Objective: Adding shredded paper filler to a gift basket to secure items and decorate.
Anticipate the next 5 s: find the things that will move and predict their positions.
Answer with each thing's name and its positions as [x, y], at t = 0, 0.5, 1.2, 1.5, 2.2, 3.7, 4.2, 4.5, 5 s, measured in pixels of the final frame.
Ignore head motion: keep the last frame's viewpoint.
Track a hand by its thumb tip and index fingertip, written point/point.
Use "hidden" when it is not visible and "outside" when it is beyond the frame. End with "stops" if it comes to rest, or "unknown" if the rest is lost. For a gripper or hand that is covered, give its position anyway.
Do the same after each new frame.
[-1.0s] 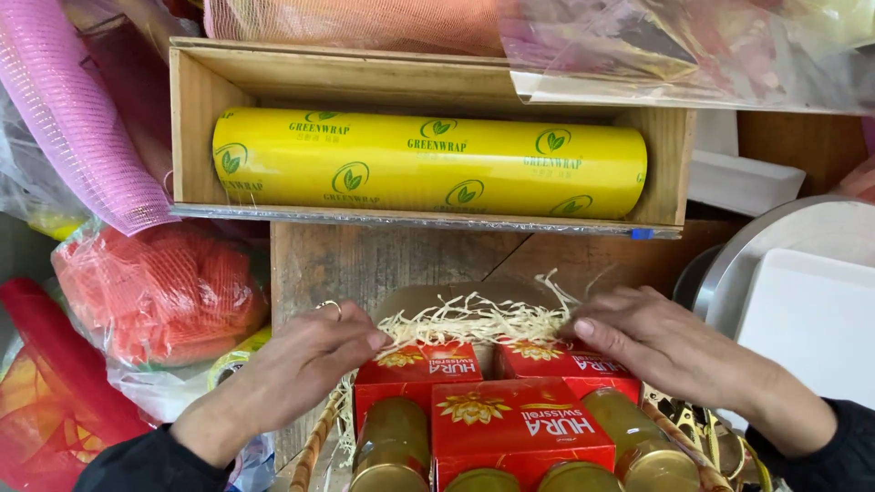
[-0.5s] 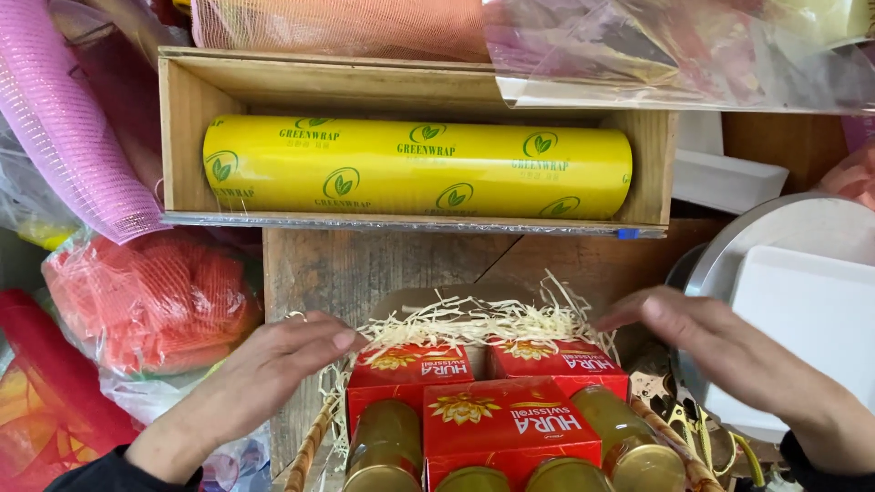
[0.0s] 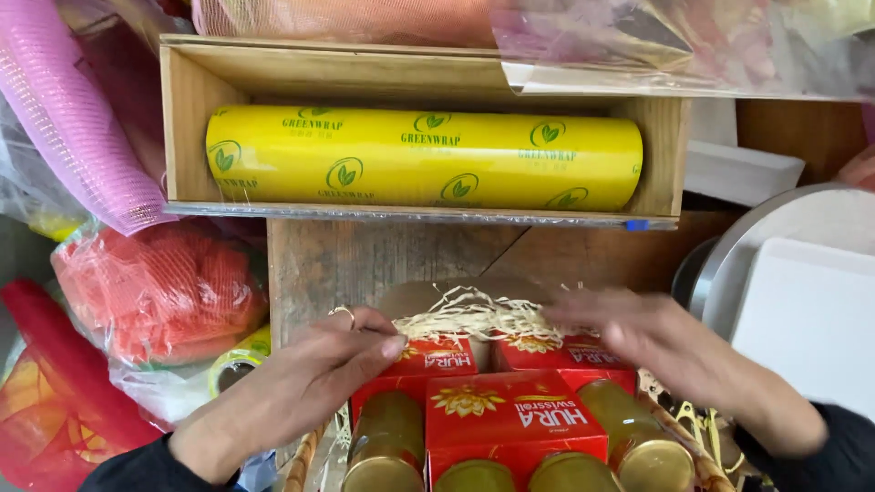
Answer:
white square foam tray: [809, 321] [809, 321] [809, 321] [809, 321] [809, 321] [809, 321] [869, 365] outside outside
round metal turntable: [793, 230] [793, 230] [793, 230] [793, 230] [793, 230] [793, 230] [793, 230] [793, 230] [822, 329]
cream shredded paper filler: [472, 318] [477, 331] [457, 338] [456, 338] [454, 339] [497, 333] stops
left hand: [399, 343]/[379, 382] [401, 366]/[399, 385] [324, 381]/[367, 348] [337, 351]/[387, 339] [340, 361]/[375, 346] [158, 260]/[162, 236] unknown
right hand: [604, 325]/[543, 316] [612, 355]/[550, 339] [589, 357]/[519, 328] [409, 381]/[376, 343] [483, 319]/[425, 331] [711, 301]/[664, 288] outside/[845, 448] outside outside

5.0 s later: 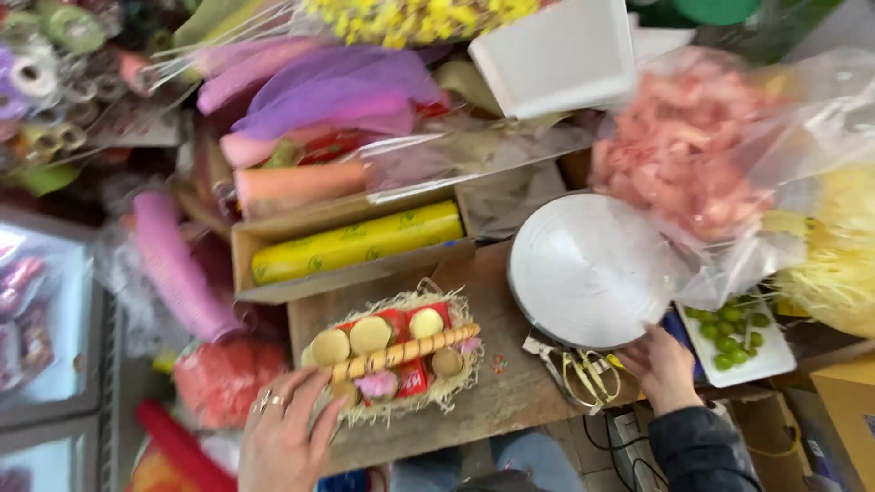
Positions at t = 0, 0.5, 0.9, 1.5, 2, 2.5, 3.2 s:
wicker gift basket with red boxes and jars: [394, 358] [398, 359] [395, 359] [297, 399] [269, 431] [364, 438] [389, 428]
round metal turntable: [592, 269] [592, 257] [578, 264] [525, 430] [429, 446] [392, 383] [392, 383]
cream shredded paper filler: [390, 305] [390, 305] [390, 305] [327, 459] outside outside [410, 489]
left hand: [342, 399]/[325, 374] [347, 391]/[335, 374] [341, 383]/[340, 376] [160, 460]/[143, 458] outside outside outside/[304, 478]
right hand: [641, 324]/[647, 327] [627, 302]/[629, 303] [615, 295]/[626, 286] [577, 454]/[581, 430] [464, 427]/[459, 423] [563, 487]/[558, 491] [594, 451]/[590, 451]

